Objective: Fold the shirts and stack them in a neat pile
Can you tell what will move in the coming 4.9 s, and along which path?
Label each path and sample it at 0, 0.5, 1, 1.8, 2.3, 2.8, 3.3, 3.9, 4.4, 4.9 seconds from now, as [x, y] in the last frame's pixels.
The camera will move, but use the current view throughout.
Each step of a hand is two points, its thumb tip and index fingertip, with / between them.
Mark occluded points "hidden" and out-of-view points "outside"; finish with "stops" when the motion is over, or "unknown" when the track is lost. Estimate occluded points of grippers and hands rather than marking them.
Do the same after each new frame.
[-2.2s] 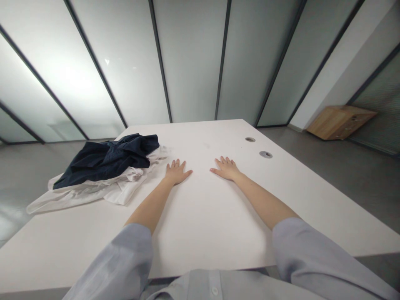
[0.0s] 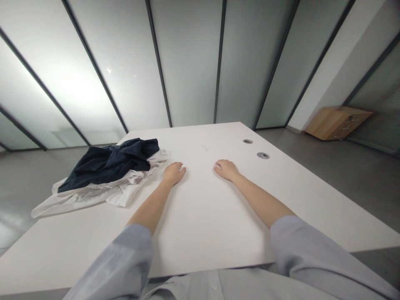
navy blue shirt: [111, 163] [111, 163] [110, 164] [202, 159] [208, 169] [215, 160] [206, 163] [203, 160] [200, 157] [199, 155]
left hand: [184, 168]/[183, 166] [169, 157]/[168, 151] [143, 153]/[129, 146] [199, 163]/[204, 161] [202, 170]/[205, 170] [184, 160]/[187, 156] [194, 168]/[190, 159] [198, 166]/[191, 164] [190, 166]/[187, 165] [188, 166]/[188, 164]
right hand: [214, 168]/[215, 165] [217, 165]/[216, 165] [215, 168]/[215, 166] [233, 155]/[231, 152] [217, 167]/[214, 161] [225, 162]/[229, 157] [213, 166]/[214, 169] [222, 162]/[225, 161] [214, 170]/[216, 167] [227, 162]/[227, 161]

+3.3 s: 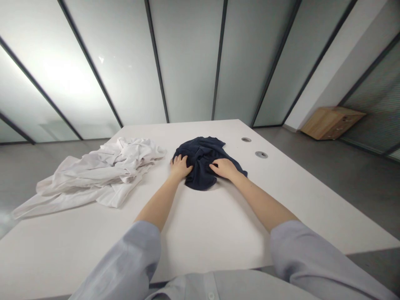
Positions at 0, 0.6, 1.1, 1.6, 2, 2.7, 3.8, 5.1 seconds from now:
navy blue shirt: [204, 162] [201, 158] [197, 155] [196, 153] [199, 155] [204, 166] stops
left hand: [191, 166]/[187, 156] [195, 165]/[187, 162] [187, 164]/[184, 162] [184, 164]/[185, 161] [177, 154]/[179, 159] [192, 169]/[192, 164] [199, 180]/[191, 163] [183, 165]/[180, 160]
right hand: [211, 165]/[211, 167] [219, 160]/[223, 159] [211, 168]/[213, 165] [225, 160]/[224, 159] [231, 145]/[228, 148] [214, 164]/[213, 160] [210, 165]/[213, 160] [207, 173]/[212, 161]

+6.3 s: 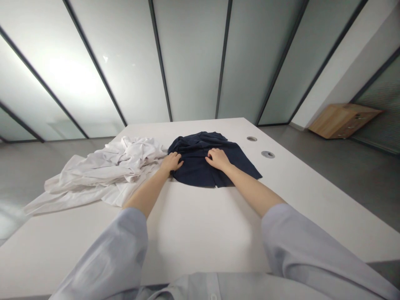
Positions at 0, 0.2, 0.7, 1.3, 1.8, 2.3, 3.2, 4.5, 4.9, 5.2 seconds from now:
navy blue shirt: [206, 160] [207, 161] [207, 162] [207, 163] [206, 163] [207, 164] [206, 172] [206, 186] [206, 192] [205, 192]
left hand: [183, 162]/[181, 160] [182, 163]/[180, 161] [197, 174]/[192, 162] [206, 179]/[202, 168] [211, 183]/[204, 168] [196, 167]/[190, 159] [195, 166]/[189, 159] [193, 163]/[188, 158] [186, 163]/[183, 154] [190, 157]/[192, 155]
right hand: [205, 159]/[208, 158] [201, 165]/[203, 164] [212, 171]/[212, 164] [208, 174]/[215, 176] [210, 169]/[214, 175] [212, 167]/[212, 161] [215, 162]/[219, 157] [214, 162]/[214, 157] [216, 155]/[217, 154] [214, 157]/[212, 157]

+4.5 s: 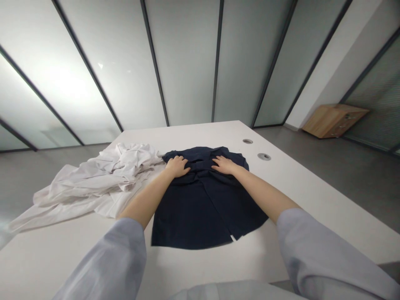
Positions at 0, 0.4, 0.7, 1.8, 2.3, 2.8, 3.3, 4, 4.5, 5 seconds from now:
right hand: [212, 166]/[212, 160] [213, 158]/[214, 157] [211, 160]/[209, 160] [221, 161]/[222, 157] [216, 166]/[220, 160] [209, 156]/[217, 154] [211, 166]/[218, 158] [237, 155]/[243, 153] [242, 143]/[241, 140] [216, 155]/[217, 149]

